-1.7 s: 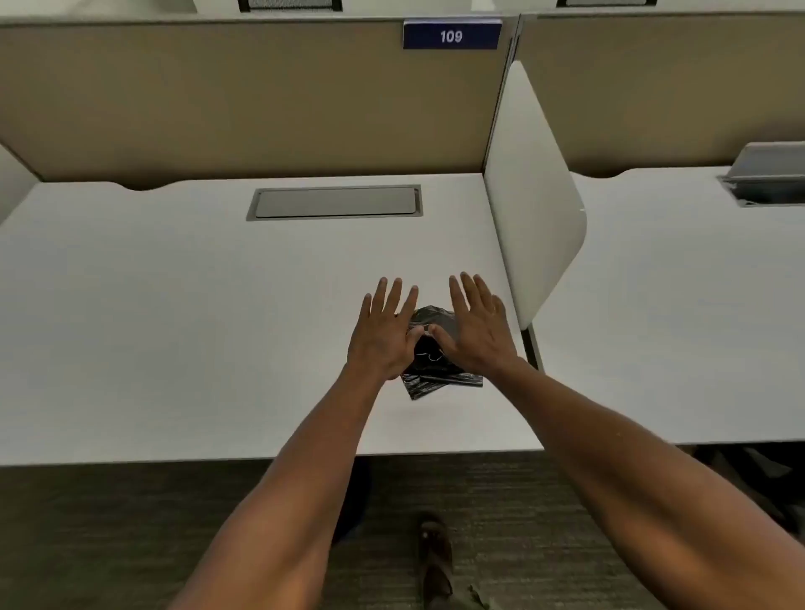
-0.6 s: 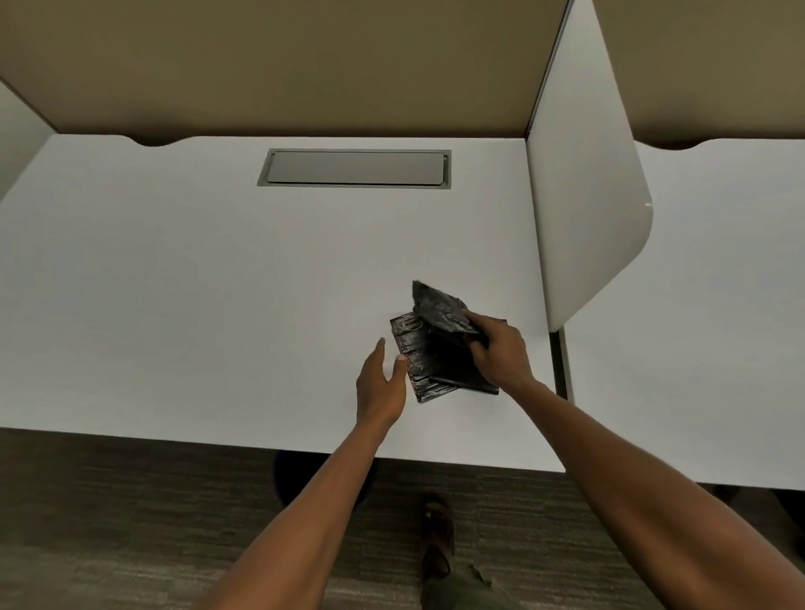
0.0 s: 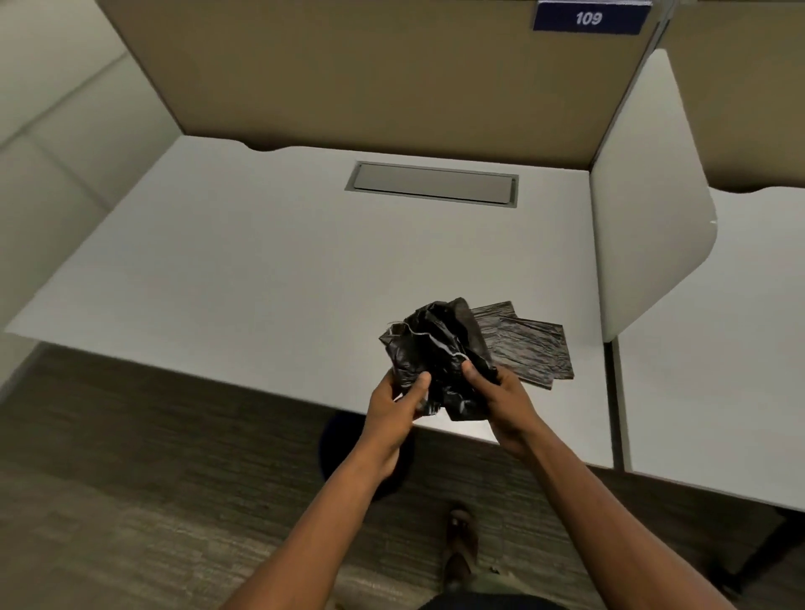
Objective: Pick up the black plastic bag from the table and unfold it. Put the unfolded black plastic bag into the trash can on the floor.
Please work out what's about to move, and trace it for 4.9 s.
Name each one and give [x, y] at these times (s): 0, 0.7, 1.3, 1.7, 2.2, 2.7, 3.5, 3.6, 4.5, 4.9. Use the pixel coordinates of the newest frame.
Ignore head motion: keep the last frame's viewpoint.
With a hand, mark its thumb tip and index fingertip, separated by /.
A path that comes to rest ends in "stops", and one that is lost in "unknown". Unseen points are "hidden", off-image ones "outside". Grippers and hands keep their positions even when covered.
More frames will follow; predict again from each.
black plastic trash bag: [439, 356] [293, 470] [246, 504] [203, 513] outside outside outside outside [194, 587] [222, 603]
left hand: [430, 377]/[426, 365] [177, 529]/[196, 482] [113, 544]/[162, 535] [73, 596]/[107, 596] [70, 607]/[85, 568] outside outside outside/[181, 606] [61, 554]/[91, 549] [210, 574]/[197, 560]
right hand: [463, 366]/[452, 366] [323, 450]/[315, 448] [313, 440]/[291, 427] [252, 469]/[232, 461] [83, 571]/[98, 575] [214, 526]/[211, 541] [197, 519]/[197, 540] [207, 506]/[208, 528] [287, 531]/[282, 557] [252, 532]/[238, 584]

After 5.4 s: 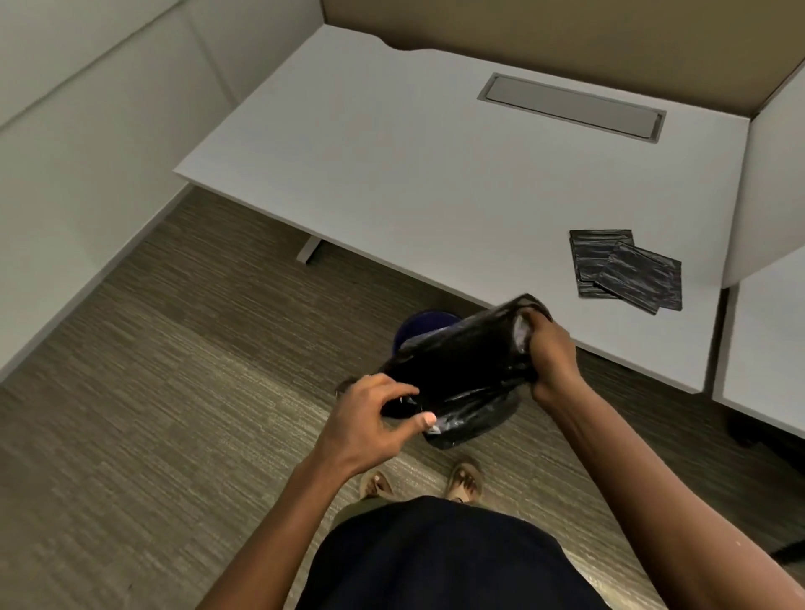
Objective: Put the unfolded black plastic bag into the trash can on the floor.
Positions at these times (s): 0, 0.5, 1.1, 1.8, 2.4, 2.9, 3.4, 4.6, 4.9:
black plastic trash bag: [459, 370] [413, 381] [421, 355] [436, 339] [429, 315] [433, 352] [439, 346] [433, 334] [436, 345]
left hand: [433, 413]/[419, 385] [372, 421]/[332, 365] [337, 354]/[290, 317] [378, 337]/[383, 322] [383, 288]/[383, 282] [389, 354]/[393, 346] [398, 325]/[396, 323] [388, 326]/[392, 325] [395, 330]/[394, 334]
right hand: [526, 312]/[508, 317] [485, 292]/[463, 315] [521, 342]/[498, 357] [501, 355]/[499, 349] unknown

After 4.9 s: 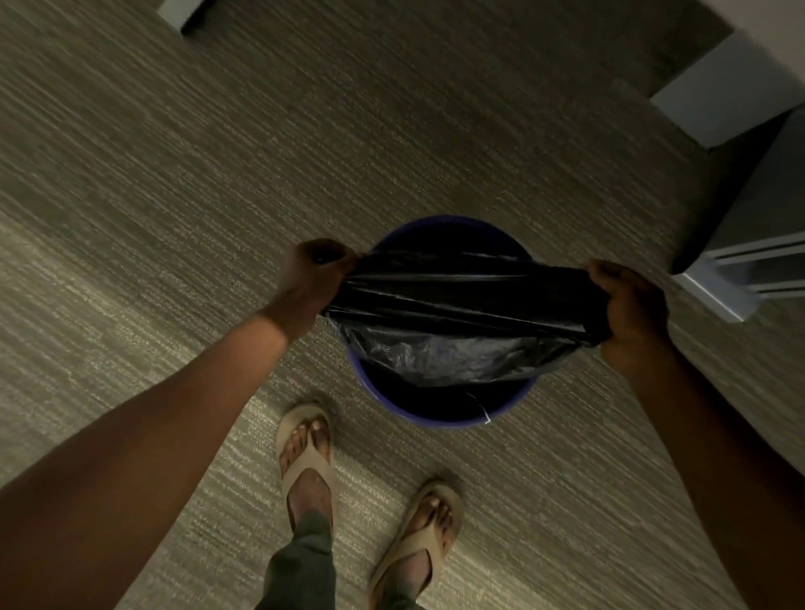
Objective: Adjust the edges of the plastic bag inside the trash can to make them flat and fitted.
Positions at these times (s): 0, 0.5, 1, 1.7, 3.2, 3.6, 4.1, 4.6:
black plastic trash bag: [459, 314] [456, 279] [451, 278] [444, 291] [439, 341] [451, 348] [450, 324] [449, 320]
left hand: [362, 257]/[359, 265] [351, 207]/[347, 215] [351, 202]/[348, 209] [394, 274]/[388, 243] [357, 423]/[363, 405] [353, 322]/[348, 318] [400, 280]/[377, 254] [410, 278]/[380, 229]
right hand: [586, 270]/[585, 267] [570, 226]/[566, 230] [563, 235]/[557, 246] [500, 319]/[510, 280] [529, 432]/[518, 417] [548, 364]/[548, 365] [529, 313]/[544, 315] [527, 264]/[532, 250]

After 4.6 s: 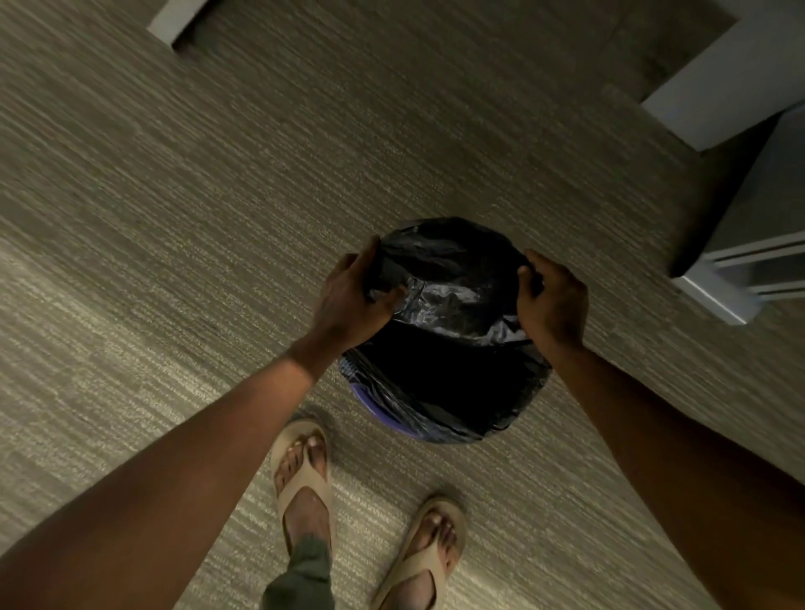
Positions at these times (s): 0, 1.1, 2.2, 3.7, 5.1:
black plastic trash bag: [447, 330] [443, 324] [446, 331] [447, 330] [274, 125]
round blue trash can: [447, 330] [447, 330] [447, 330] [447, 330] [261, 124]
left hand: [404, 287]/[373, 237] [328, 410]/[321, 372] [416, 223]/[413, 235] [338, 389]/[351, 367] [193, 167]/[190, 179]
right hand: [524, 269]/[529, 256] [401, 450]/[398, 443] [503, 248]/[511, 257] [509, 398]/[562, 383] [354, 165]/[372, 176]

